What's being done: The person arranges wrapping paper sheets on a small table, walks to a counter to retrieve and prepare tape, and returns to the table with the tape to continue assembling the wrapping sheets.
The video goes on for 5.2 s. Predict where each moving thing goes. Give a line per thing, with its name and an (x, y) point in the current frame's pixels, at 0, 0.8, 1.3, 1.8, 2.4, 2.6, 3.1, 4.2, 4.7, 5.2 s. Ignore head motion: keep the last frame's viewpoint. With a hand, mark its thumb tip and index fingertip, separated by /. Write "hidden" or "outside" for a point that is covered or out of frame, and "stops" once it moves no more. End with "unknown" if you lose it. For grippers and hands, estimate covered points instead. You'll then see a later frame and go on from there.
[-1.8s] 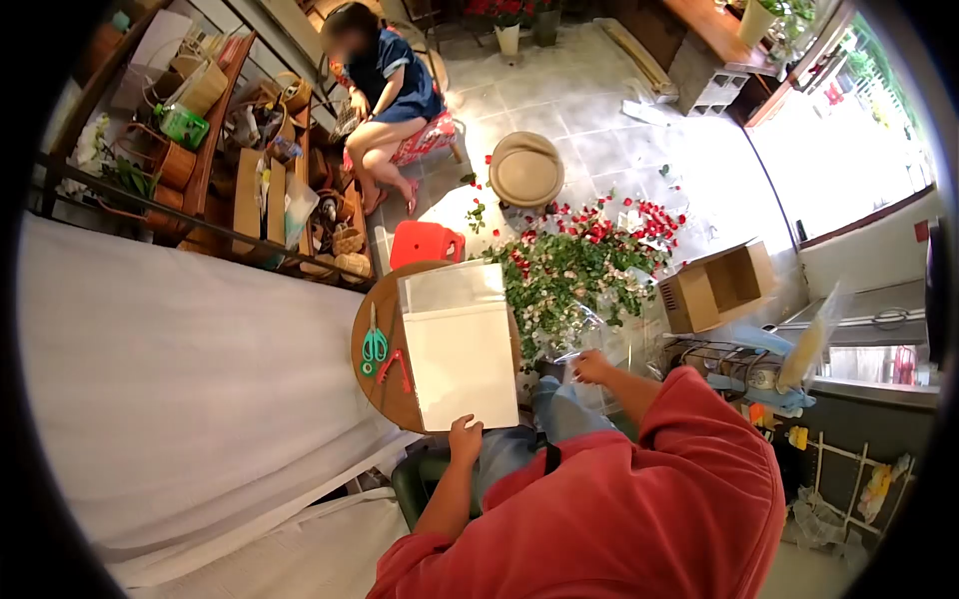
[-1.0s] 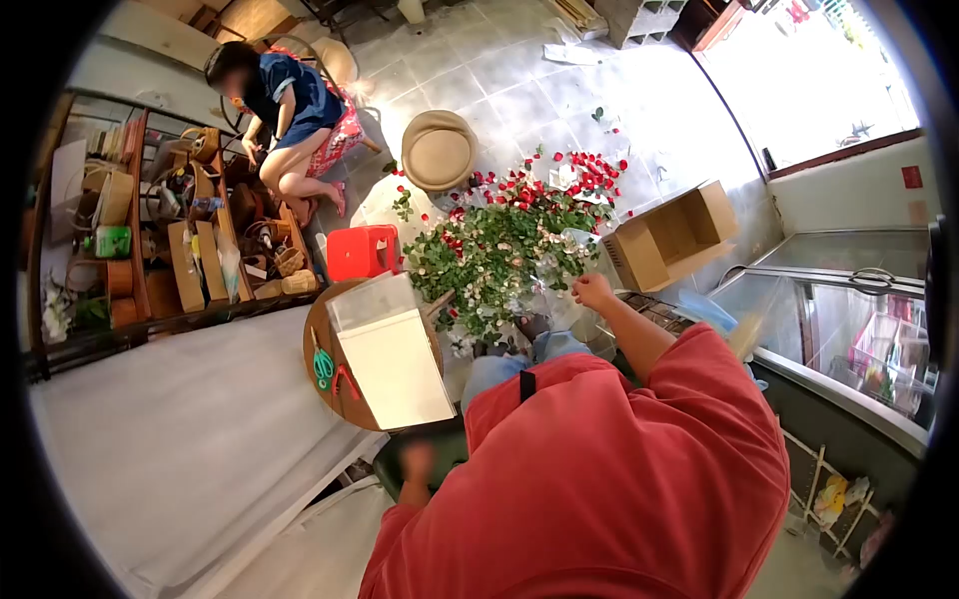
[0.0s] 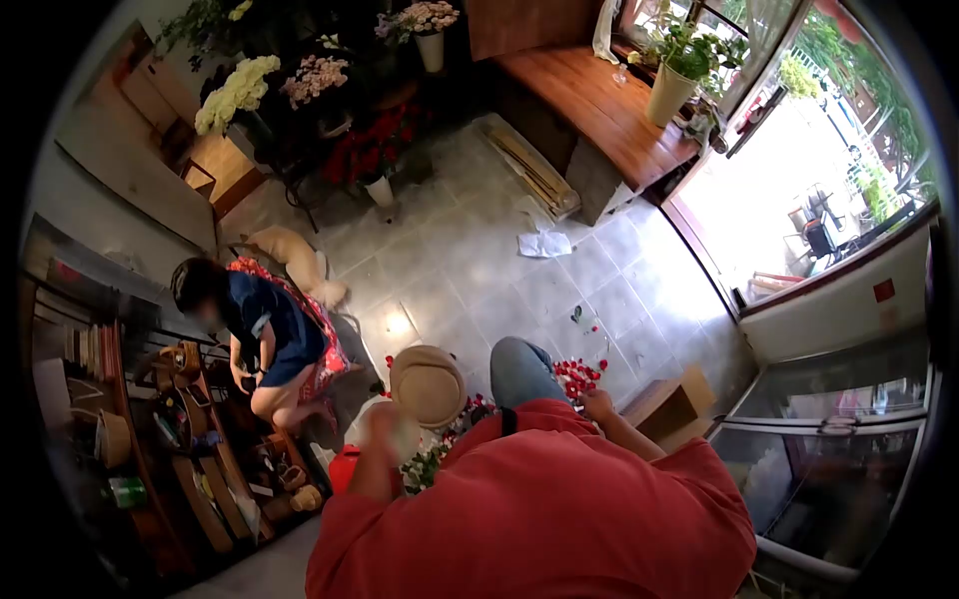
left hand: (390, 407)/(392, 406) (411, 353)/(416, 356) (294, 275)/(298, 281) (238, 210)/(241, 212) (176, 258)/(177, 260) (169, 253)/(170, 255) (172, 211)/(173, 214) (193, 115)/(192, 117) (227, 48)/(228, 43) (247, 23)/(248, 18)
right hand: (580, 397)/(580, 398) (507, 189)/(508, 193) (384, 169)/(388, 173) (295, 151)/(296, 154) (251, 183)/(252, 185) (230, 186)/(230, 188) (216, 154)/(218, 155) (226, 86)/(227, 88) (239, 85)/(238, 86) (261, 68)/(261, 73)

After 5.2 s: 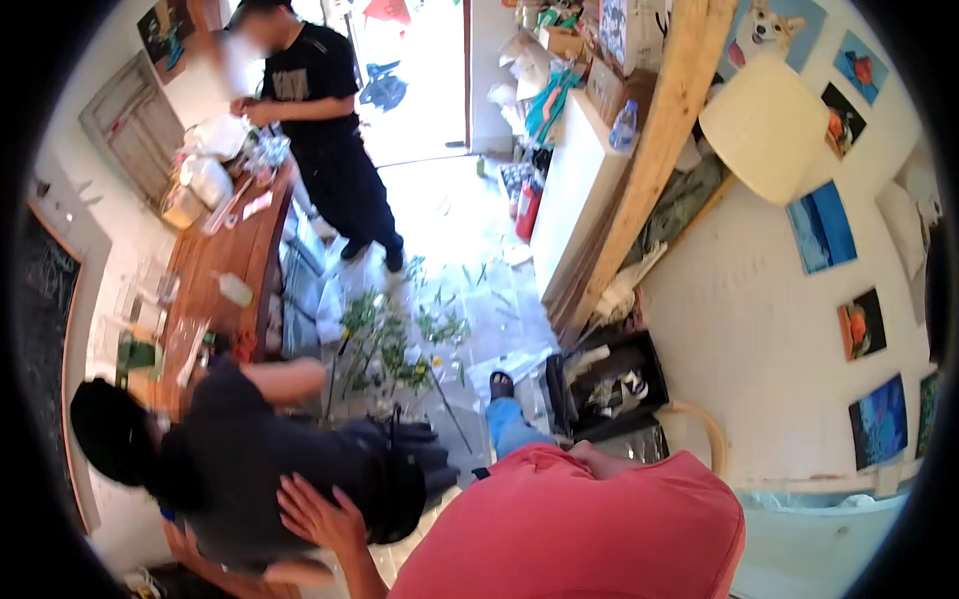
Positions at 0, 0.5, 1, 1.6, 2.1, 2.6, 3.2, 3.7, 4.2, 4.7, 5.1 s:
left hand: (330, 493)/(294, 478) (349, 329)/(330, 323) (361, 254)/(359, 257) (461, 105)/(459, 107) (511, 14)/(511, 7) outside outside outside (533, 5)/(538, 4) (531, 8)/(538, 4) (521, 5)/(525, 3)
right hand: (557, 451)/(573, 452) (527, 259)/(529, 263) (546, 234)/(550, 240) (529, 165)/(533, 169) (536, 122)/(537, 128) (516, 122)/(514, 129) (515, 55)/(517, 60) outside outside (526, 2)/(525, 5) (522, 6)/(532, 5)

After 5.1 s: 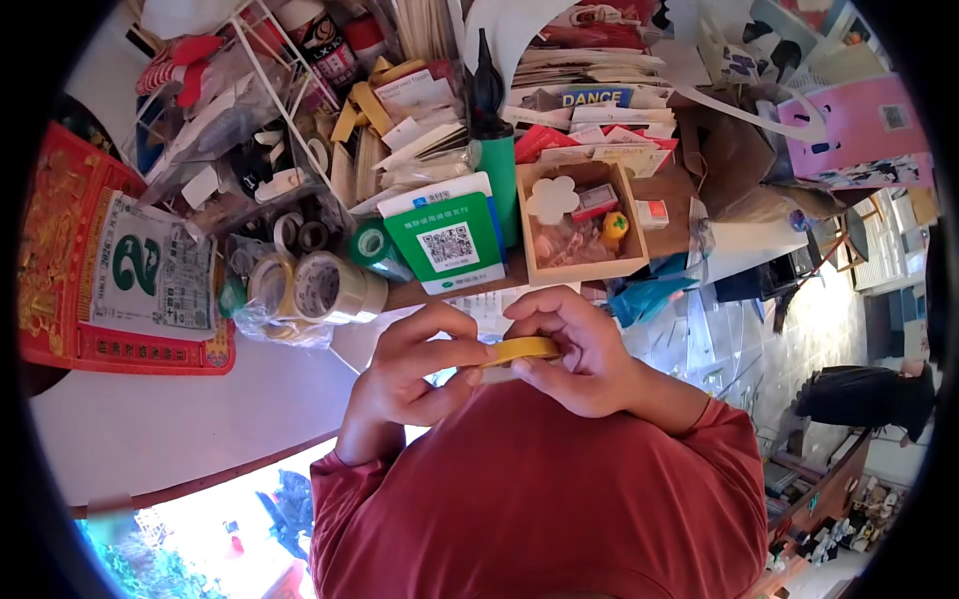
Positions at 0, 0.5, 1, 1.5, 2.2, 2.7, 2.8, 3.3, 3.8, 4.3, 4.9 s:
yellow tape roll: (518, 355) (543, 365) (542, 375) (542, 383) (537, 387) (539, 389) (540, 389) (541, 396) stops
left hand: (477, 367)/(489, 350) (496, 388)/(511, 373) (502, 406)/(518, 390) (503, 418)/(514, 396) (507, 417)/(516, 404) (507, 420)/(515, 400) (505, 421)/(513, 400) (500, 418)/(507, 399) (502, 413)/(507, 405) (503, 415)/(505, 403) (508, 409)/(511, 396)
right hand: (518, 364)/(507, 313) (537, 376)/(531, 324) (534, 386)/(523, 335) (534, 392)/(524, 346) (534, 398)/(523, 355) (534, 397)/(528, 356) (533, 399)/(527, 358) (537, 408)/(533, 368) (536, 414)/(532, 379) (536, 416)/(545, 384) (540, 412)/(563, 391)

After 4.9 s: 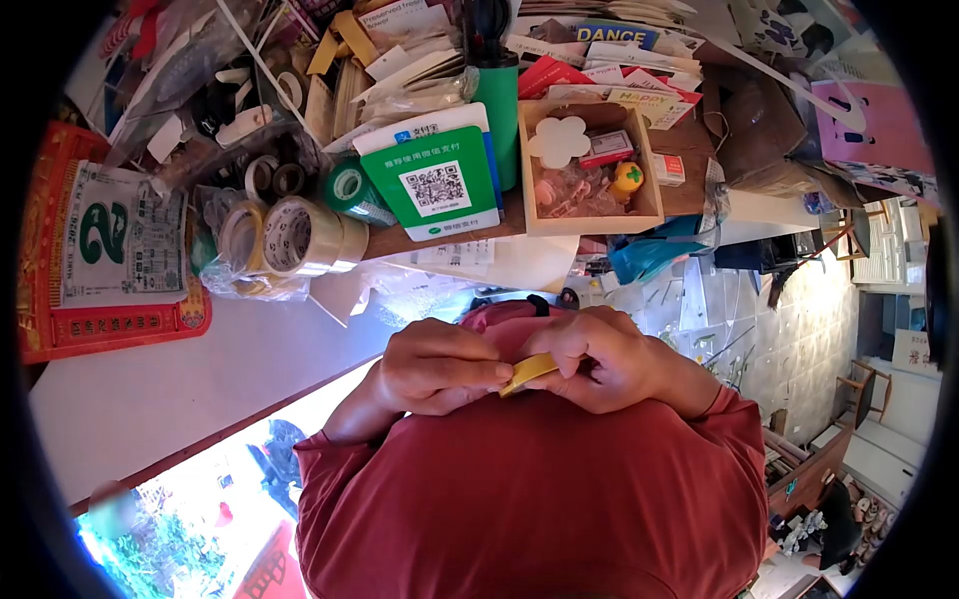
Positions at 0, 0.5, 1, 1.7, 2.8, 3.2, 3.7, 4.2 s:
yellow tape roll: (533, 371) (535, 366) (534, 367) (543, 357) (534, 332) (519, 340) (500, 350) (485, 380)
left hand: (498, 384)/(502, 370) (500, 380)/(506, 369) (497, 378)/(505, 363) (507, 365)/(500, 359) (506, 368)/(500, 327) (492, 363)/(491, 324) (499, 369)/(499, 334) (497, 397)/(498, 362)
right hand: (534, 388)/(563, 369) (537, 381)/(579, 372) (529, 382)/(579, 373) (538, 374)/(598, 370) (542, 366)/(583, 366) (540, 367)/(539, 325) (547, 354)/(529, 333) (535, 388)/(525, 387)

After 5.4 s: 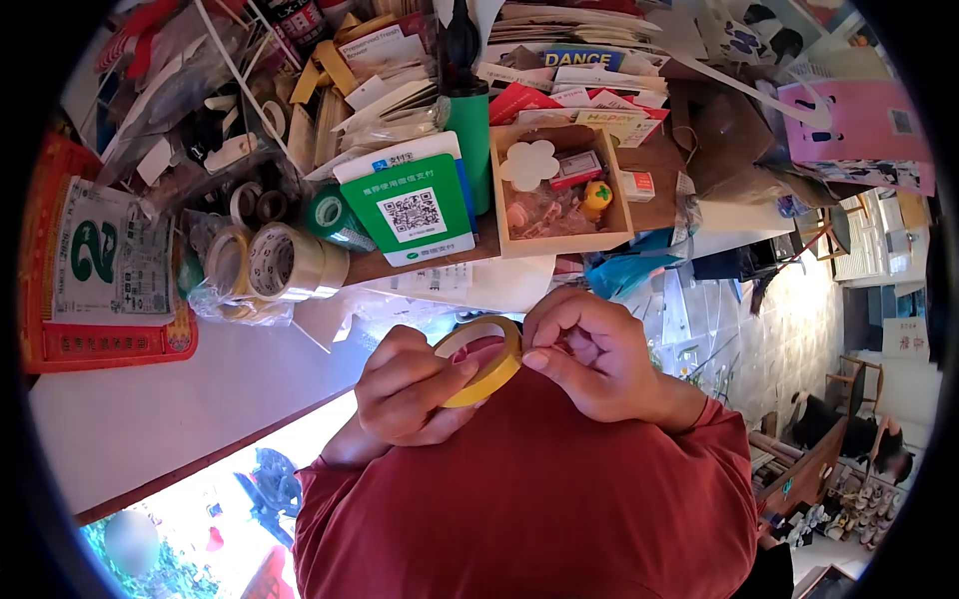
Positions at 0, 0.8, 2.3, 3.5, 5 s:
yellow tape roll: (478, 361) (468, 337) (526, 456) (643, 533) (646, 501)
left hand: (480, 394)/(469, 368) (474, 371)/(456, 343) (538, 458)/(554, 463) (644, 558)/(654, 555) (645, 535)/(651, 528)
right hand: (528, 358)/(540, 349) (571, 315)/(566, 308) (553, 476)/(543, 471) (647, 575)/(655, 561) (635, 572)/(641, 570)

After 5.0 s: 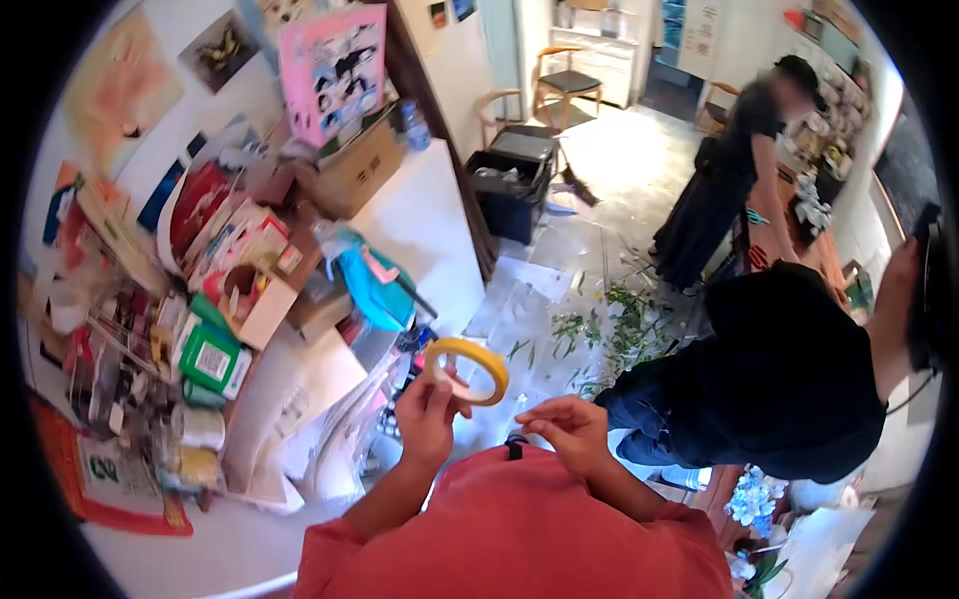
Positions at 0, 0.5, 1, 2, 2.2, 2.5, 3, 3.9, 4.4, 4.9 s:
yellow tape roll: (466, 371) (459, 365) (464, 370) (458, 381) (456, 380) (458, 373) (189, 472) (170, 449) stops
left hand: (443, 382)/(451, 374) (453, 375)/(459, 372) (459, 382)/(464, 376) (447, 397)/(452, 393) (444, 396)/(451, 393) (419, 406)/(423, 398) (197, 493)/(188, 493) (229, 430)/(187, 443) (221, 435)/(186, 449) (222, 435)/(186, 447)
right hand: (536, 422)/(529, 413) (539, 434)/(536, 433) (552, 426)/(545, 409) (538, 433)/(539, 423) (533, 421)/(525, 406) (520, 421)/(522, 390) (415, 402)/(412, 403) (339, 440)/(342, 445) (234, 426)/(237, 423) (232, 421)/(230, 429)

